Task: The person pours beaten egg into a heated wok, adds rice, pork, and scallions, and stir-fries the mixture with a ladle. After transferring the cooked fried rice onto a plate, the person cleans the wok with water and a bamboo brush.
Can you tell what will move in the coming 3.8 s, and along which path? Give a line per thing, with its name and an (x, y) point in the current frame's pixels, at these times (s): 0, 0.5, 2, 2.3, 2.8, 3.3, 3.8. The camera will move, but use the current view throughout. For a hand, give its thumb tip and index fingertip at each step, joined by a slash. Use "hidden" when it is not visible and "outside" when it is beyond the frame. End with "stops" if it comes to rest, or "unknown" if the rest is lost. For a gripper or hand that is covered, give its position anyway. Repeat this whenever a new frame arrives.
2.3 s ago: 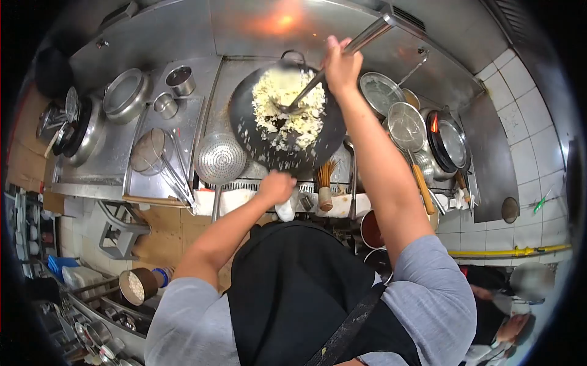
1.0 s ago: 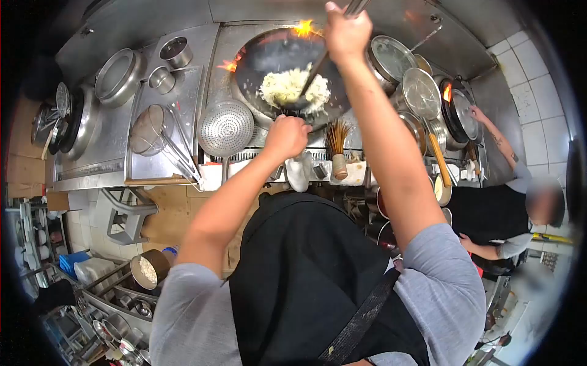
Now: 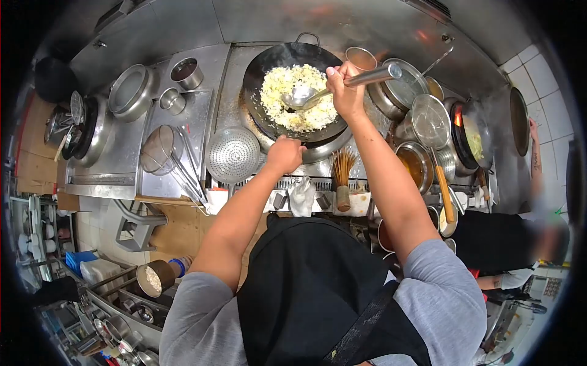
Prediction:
black wok: (296, 92) (301, 92) (305, 92) (302, 92) (289, 108) (296, 122) (292, 130)
long steel ladle: (326, 90) (321, 73) (329, 91) (328, 127) (315, 137) (308, 83) (318, 84)
egg fried rice: (298, 98) (303, 93) (309, 97) (303, 102) (279, 126) (288, 115) (284, 110)
left hand: (304, 148)/(296, 151) (303, 149)/(295, 152) (305, 147)/(298, 150) (304, 149)/(299, 146) (306, 160)/(298, 155) (301, 190)/(296, 192) (297, 199)/(290, 199)
right hand: (329, 66)/(340, 79) (314, 47)/(326, 58) (322, 78)/(329, 87) (332, 131)/(336, 140) (327, 137)/(330, 136) (315, 20)/(325, 40) (359, 9)/(365, 29)

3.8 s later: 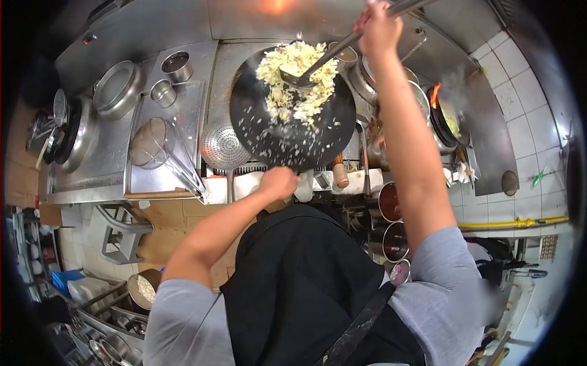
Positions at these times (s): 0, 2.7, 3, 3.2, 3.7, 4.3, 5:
black wok: (293, 108) hidden hidden (297, 100) (296, 95) (295, 76) (299, 78)
long steel ladle: (330, 55) hidden hidden (333, 48) (342, 51) (345, 65) (327, 51)
egg fried rice: (296, 81) hidden hidden (308, 63) (304, 62) (315, 68) (326, 70)

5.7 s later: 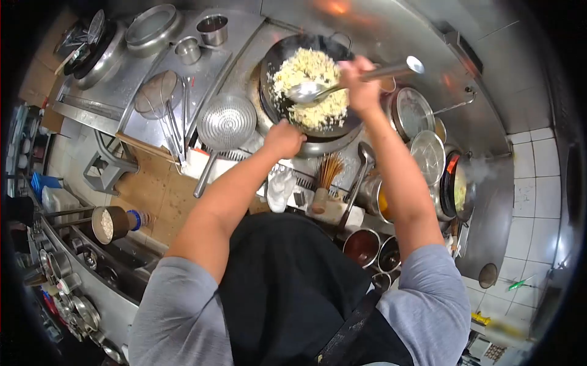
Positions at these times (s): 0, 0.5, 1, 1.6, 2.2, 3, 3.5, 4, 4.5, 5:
black wok: (312, 84) (313, 95) (307, 110) (303, 101) (302, 91) (317, 81) (322, 84) (324, 83) (316, 83) (307, 83)
long steel ladle: (338, 86) (401, 86) (397, 34) hidden (238, 69) (366, 80) (404, 77) (430, 72) (350, 60) (265, 66)
egg fried rice: (310, 89) (308, 98) (319, 82) (309, 86) (302, 109) (317, 90) (326, 90) (322, 86) (310, 88) (298, 90)
left hand: (304, 138)/(294, 139) (307, 147)/(297, 151) (291, 184)/(279, 184) (294, 169)/(284, 169) (290, 155)/(284, 157) (298, 136)/(288, 137) (298, 134)/(287, 136) (298, 133)/(288, 135) (297, 135)/(290, 136) (302, 139)/(295, 140)
right hand: (347, 60)/(358, 73) (395, 58)/(403, 75) (409, 17)/(417, 35) (416, 18)/(428, 42) (363, 47)/(368, 62) (362, 72)/(366, 87) (383, 47)/(380, 60) (406, 56)/(402, 68) (404, 60)/(403, 70) (377, 54)/(383, 68)

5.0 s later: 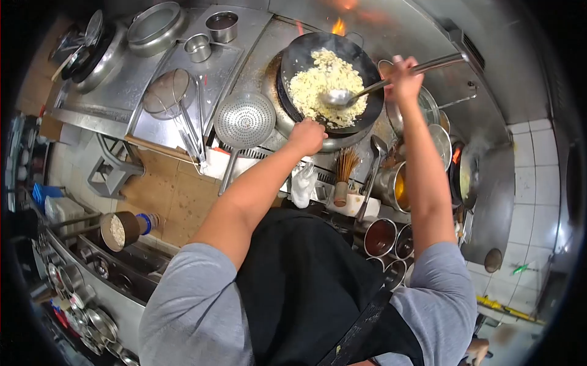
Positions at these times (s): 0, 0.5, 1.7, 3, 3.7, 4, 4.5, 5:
long steel ladle: (376, 86) (382, 127) (339, 212) stops
small steel bowl: hidden hidden outside outside (190, 363) (173, 319) (212, 254) (363, 92)
chopped scallions: hidden hidden outside outside (190, 351) (172, 306) (210, 240) (270, 166)
left hand: (325, 136)/(317, 136) (316, 149)/(321, 131) (246, 263)/(240, 254) (240, 349)/(239, 347) (205, 324)/(205, 319) (191, 291)/(195, 289) (229, 238)/(228, 232) (272, 204)/(269, 199)
right hand: (400, 58)/(405, 71) (390, 124)/(389, 130) (307, 219)/(307, 216) (222, 351)/(219, 356) (197, 319)/(192, 322) (193, 281)/(187, 281) (249, 227)/(245, 223) (370, 104)/(359, 104)

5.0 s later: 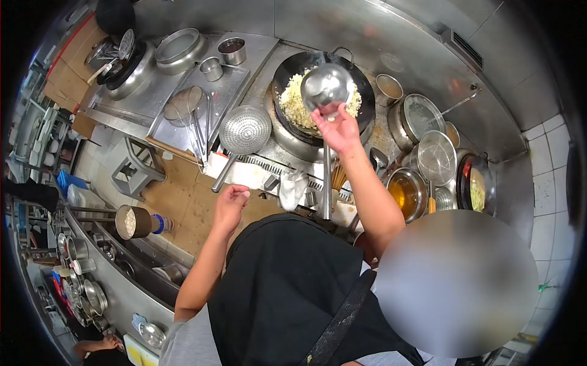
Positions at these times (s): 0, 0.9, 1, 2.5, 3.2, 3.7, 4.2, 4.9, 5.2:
black wok: (323, 94) (323, 94) (323, 94) (323, 94) (326, 96) (317, 108) (316, 104) (324, 95) (323, 96)
long steel ladle: (327, 160) hidden hidden (332, 140) (338, 129) (314, 168) (317, 172) (326, 128) (335, 93)
egg fried rice: (312, 103) (312, 103) (312, 103) (312, 103) (325, 100) (309, 120) (306, 114) (313, 101) (311, 96)
small steel bowl: (327, 90) (151, 261) (152, 306) hidden hidden hidden hidden hidden hidden
chopped scallions: (248, 160) (327, 104) (327, 104) (327, 104) (320, 108) (323, 138) hidden hidden hidden
left hand: (248, 194)/(247, 190) (171, 288)/(175, 282) (170, 307)/(175, 301) (184, 216)/(185, 216) (306, 139)/(303, 128) (306, 168)/(302, 171) (297, 153)/(293, 156) (305, 136)/(300, 139) (309, 139)/(304, 141)
right hand: (342, 103)/(331, 104) (184, 242)/(180, 240) (180, 277)/(174, 278) (331, 154)/(327, 155) (341, 192)/(350, 170) (332, 243)/(336, 214) (324, 254)/(331, 226) (345, 183)/(337, 169) (358, 83)/(364, 95)

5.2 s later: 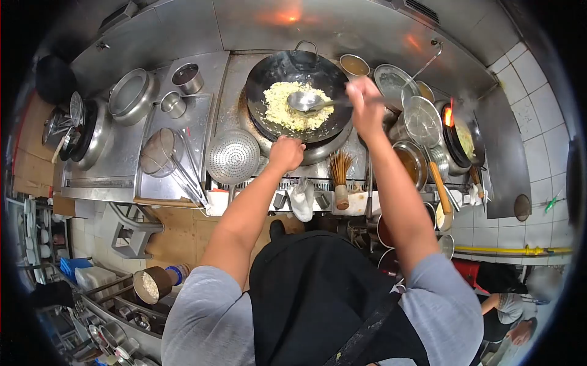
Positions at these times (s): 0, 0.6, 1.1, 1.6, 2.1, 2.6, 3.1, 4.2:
black wok: (298, 97) (301, 95) (305, 107) (295, 107) (297, 110) (296, 108) (300, 95) (299, 63)
long steel ladle: (332, 102) (357, 64) (336, 86) (322, 93) (323, 94) (323, 94) (357, 58) (319, 73)
egg fried rice: (297, 106) (304, 99) (306, 129) (296, 121) (303, 118) (298, 111) (302, 108) (300, 99)
left hand: (303, 147)/(297, 149) (303, 147)/(298, 150) (317, 162)/(312, 166) (317, 165)/(312, 168) (314, 165)/(308, 168) (310, 167)/(303, 172) (305, 147)/(300, 144) (434, 149)/(494, 230)
right hand: (348, 84)/(355, 93) (376, 30)/(374, 42) (340, 23)/(347, 37) (327, 36)/(334, 49) (331, 36)/(337, 50) (338, 33)/(340, 47) outside/(410, 12) (320, 31)/(328, 44)

